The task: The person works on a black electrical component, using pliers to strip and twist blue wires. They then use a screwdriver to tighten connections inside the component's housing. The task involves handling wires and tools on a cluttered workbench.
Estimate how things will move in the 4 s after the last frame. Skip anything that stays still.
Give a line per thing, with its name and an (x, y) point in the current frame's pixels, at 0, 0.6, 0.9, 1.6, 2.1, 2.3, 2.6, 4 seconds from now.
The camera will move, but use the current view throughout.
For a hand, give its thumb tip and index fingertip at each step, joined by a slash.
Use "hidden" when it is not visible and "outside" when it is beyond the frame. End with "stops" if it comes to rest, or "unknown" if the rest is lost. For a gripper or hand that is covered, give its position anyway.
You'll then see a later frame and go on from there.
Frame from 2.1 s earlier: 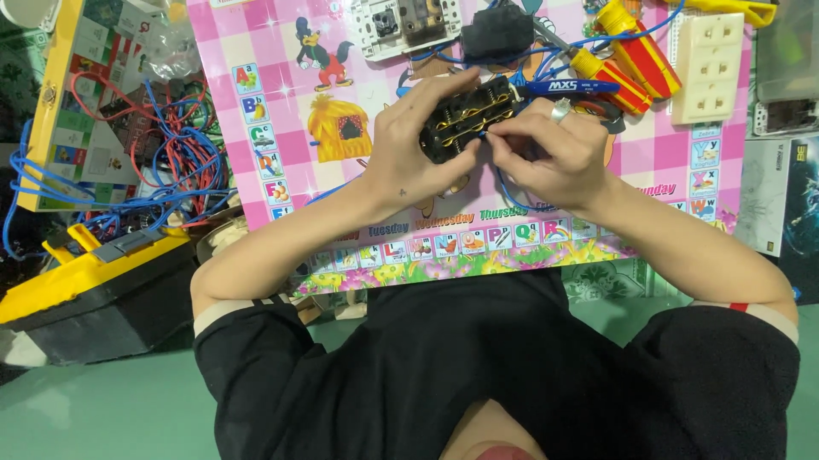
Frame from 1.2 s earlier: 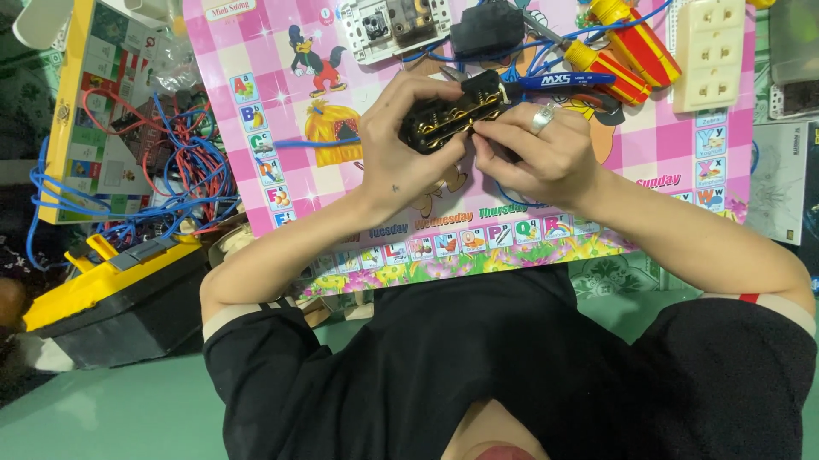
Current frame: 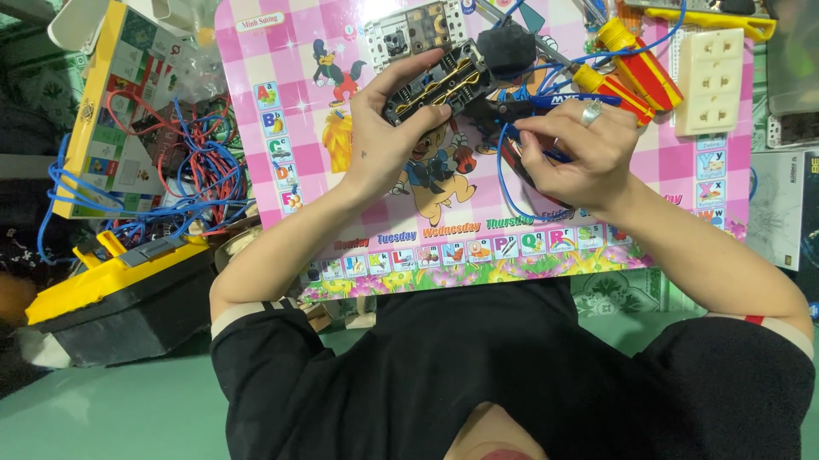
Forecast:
black socket block with brass contacts: (438, 87) (424, 73) (385, 60) (401, 60) (413, 79) (428, 90) (442, 107) (439, 108)
short blue wire: hidden hidden hidden (298, 188) (298, 193) (304, 189) (317, 182) (313, 198)
left hand: (444, 106)/(441, 56) (426, 95)/(418, 46) (389, 86)/(371, 30) (409, 78)/(399, 33) (419, 96)/(418, 47) (431, 107)/(434, 57) (448, 122)/(451, 74) (445, 126)/(447, 77)
right hand: (527, 127)/(521, 127) (582, 77)/(569, 66) (583, 70)/(574, 53) (492, 140)/(496, 154) (457, 153)/(472, 143) (463, 128)/(474, 124) (466, 120)/(472, 116) (463, 125)/(463, 126)

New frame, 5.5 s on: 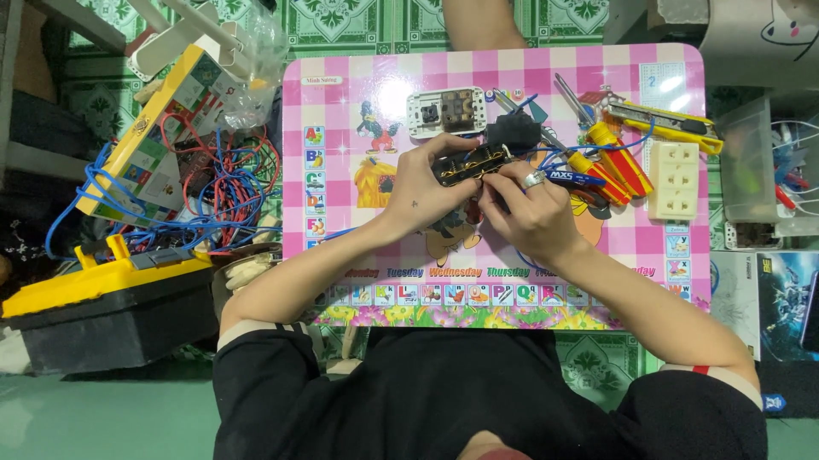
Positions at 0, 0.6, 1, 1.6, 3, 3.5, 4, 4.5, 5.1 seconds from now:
black socket block with brass contacts: (471, 164) (454, 139) (449, 132) (444, 119) (417, 106) (416, 106) (418, 101) (427, 116) (440, 159)
screwdriver with red and yellow handle: (576, 160) (576, 160) (576, 160) (574, 152) (514, 175) (515, 173) (520, 171) (561, 150) (584, 151)
short blue wire: (340, 233) hidden hidden hidden hidden hidden (360, 242) (369, 235) hidden
left hand: (477, 182)/(479, 141) (464, 154)/(453, 115) (451, 146)/(445, 113) (449, 138)/(439, 101) (430, 125)/(408, 84) (426, 122)/(406, 81) (437, 126)/(407, 75) (437, 148)/(430, 84) (429, 189)/(437, 133)
right hand: (485, 181)/(486, 180) (527, 155)/(527, 143) (570, 142)/(577, 118) (551, 160)/(567, 141) (529, 195)/(520, 174) (529, 194)/(521, 173) (535, 193)/(527, 172) (580, 143)/(575, 151) (605, 147)/(587, 149)

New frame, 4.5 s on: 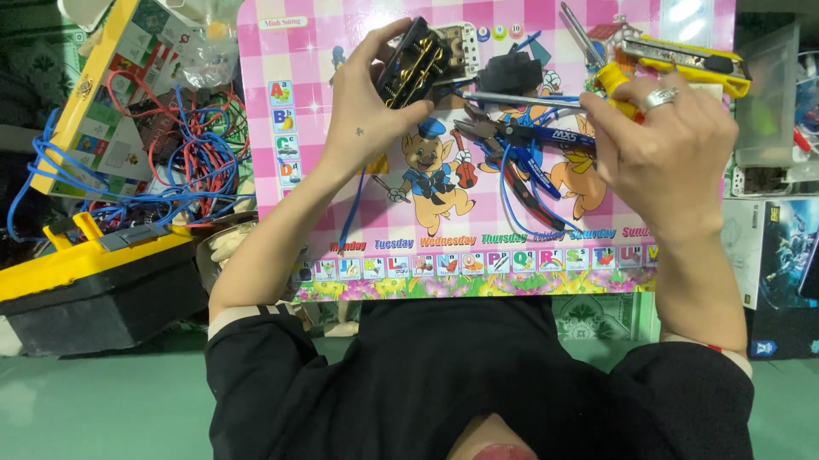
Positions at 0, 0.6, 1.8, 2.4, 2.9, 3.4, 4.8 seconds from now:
black socket block with brass contacts: (412, 64) (431, 115) stops
screwdriver with red and yellow handle: (576, 103) (660, 114) (632, 96) (628, 94) (635, 91) (646, 98) (648, 138)
short blue wire: (354, 207) hidden hidden (314, 253) stops
left hand: (426, 103)/(414, 22) (420, 151)/(426, 83) (437, 109)/(468, 98) (455, 115)/(472, 108) (459, 111)/(462, 102) (462, 94)/(463, 83) (446, 68)/(451, 56)
right hand: (596, 90)/(588, 100) (626, 94)/(603, 97) (623, 87)/(599, 83) (640, 92)/(599, 95) (637, 90)/(599, 90) (614, 101)/(610, 86) (577, 109)/(571, 103)

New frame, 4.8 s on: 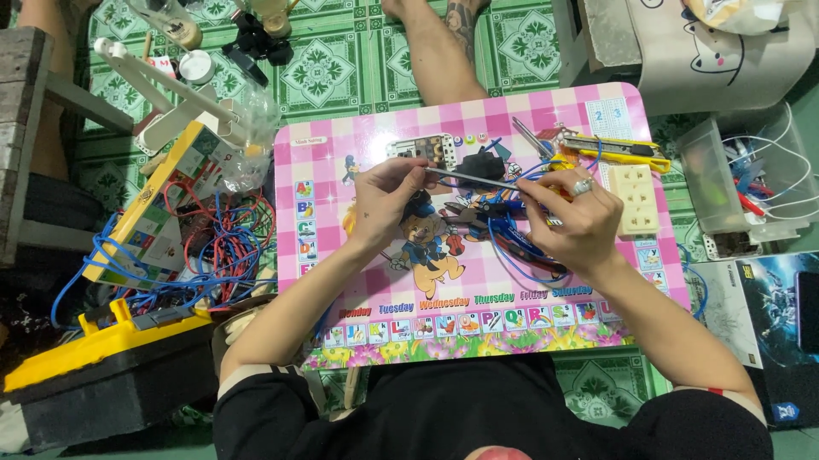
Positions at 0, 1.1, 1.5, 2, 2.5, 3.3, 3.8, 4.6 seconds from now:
black socket block with brass contacts: (415, 202) (405, 202) (421, 200) (426, 175) (403, 149) (408, 153) (398, 148) (397, 154)
screwdriver with red and yellow handle: (514, 187) (510, 180) (509, 177) (509, 178) (503, 186) (500, 192) (501, 194) (497, 200)
short blue wire: (322, 317) (339, 282) (346, 268) (368, 252) (365, 251) (385, 248) (376, 259) (361, 268)
left hand: (425, 167)/(429, 160) (422, 235)/(383, 191) (421, 220)/(417, 186) (431, 192)/(426, 164) (411, 164)/(398, 139) (417, 167)/(401, 134) (408, 163)/(391, 133) (402, 169)/(392, 133)
right hand: (526, 190)/(520, 186) (522, 192)/(520, 183) (523, 190)/(521, 181) (524, 190)/(522, 181) (522, 198)/(518, 185) (518, 202)/(513, 190) (518, 203)/(514, 191) (511, 207)/(506, 197)

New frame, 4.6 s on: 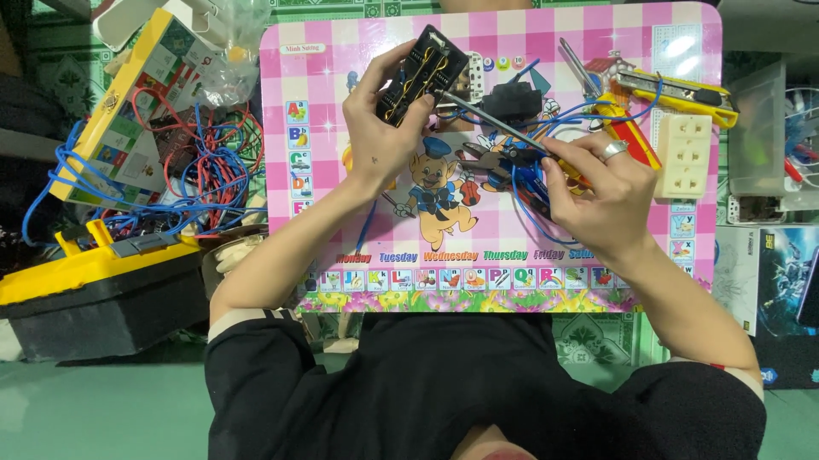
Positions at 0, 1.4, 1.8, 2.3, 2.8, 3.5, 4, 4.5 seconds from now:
black socket block with brass contacts: (421, 75) (425, 74) (424, 75) (424, 78) (430, 84) (432, 84) (437, 100) (440, 102)
screwdriver with red and yellow handle: (535, 146) (536, 132) (532, 139) (527, 143) (533, 144) (531, 160) (530, 180) (531, 173)
short blue wire: (369, 220) (366, 220) (362, 224) (364, 228) (354, 233) hidden hidden hidden
left hand: (425, 97)/(415, 45) (434, 94)/(416, 43) (432, 92)/(408, 35) (430, 98)/(407, 40) (438, 105)/(419, 46) (440, 106)/(421, 42) (441, 119)/(428, 62) (443, 118)/(429, 64)
right hand: (551, 156)/(548, 142) (584, 138)/(555, 131) (544, 146)/(539, 132) (538, 148)/(535, 138) (543, 150)/(541, 141) (528, 169)/(534, 162) (530, 193)/(521, 192) (535, 179)/(525, 192)

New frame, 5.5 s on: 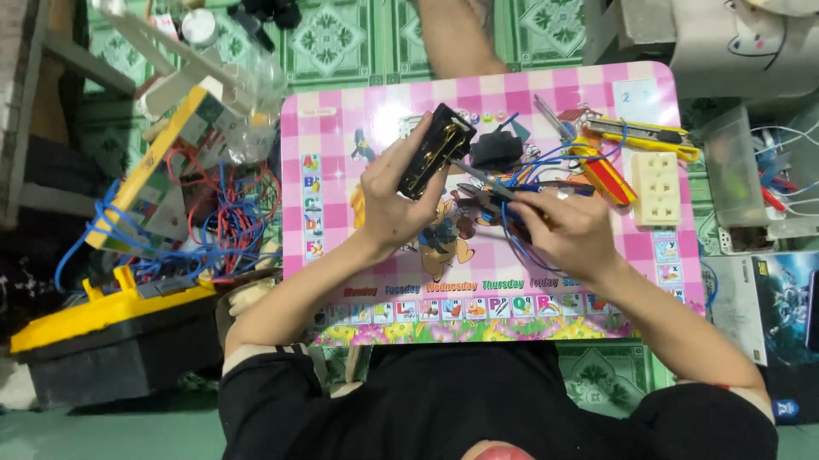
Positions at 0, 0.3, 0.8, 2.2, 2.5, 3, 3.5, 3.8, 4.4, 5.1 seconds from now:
black socket block with brass contacts: (435, 152) (441, 152) (441, 155) (437, 160) (440, 167) (436, 167) (419, 144) (423, 145) (415, 135) (410, 134)
screwdriver with red and yellow handle: (514, 197) (511, 212) (518, 205) (522, 205) (524, 208) (521, 205) (532, 178) (530, 174) (520, 175) (516, 176)
short blue wire: hidden hidden hidden (374, 266) (377, 268) (384, 261) (397, 245) (407, 255) (390, 255) (379, 256)
left hand: (440, 165)/(429, 116) (443, 167)/(432, 118) (443, 170)/(434, 122) (464, 179)/(432, 124) (465, 187)/(448, 146) (467, 188)/(455, 158) (451, 166)/(437, 131) (440, 168)/(412, 120) (429, 150)/(400, 91) (425, 148)/(394, 90)
right hand: (518, 205)/(516, 206) (512, 216)/(509, 238) (516, 205)/(509, 213) (523, 207)/(506, 193) (520, 213)/(516, 202) (519, 210)/(514, 205) (527, 190)/(539, 176) (540, 176)/(541, 162) (548, 169)/(535, 166) (532, 179)/(533, 174)

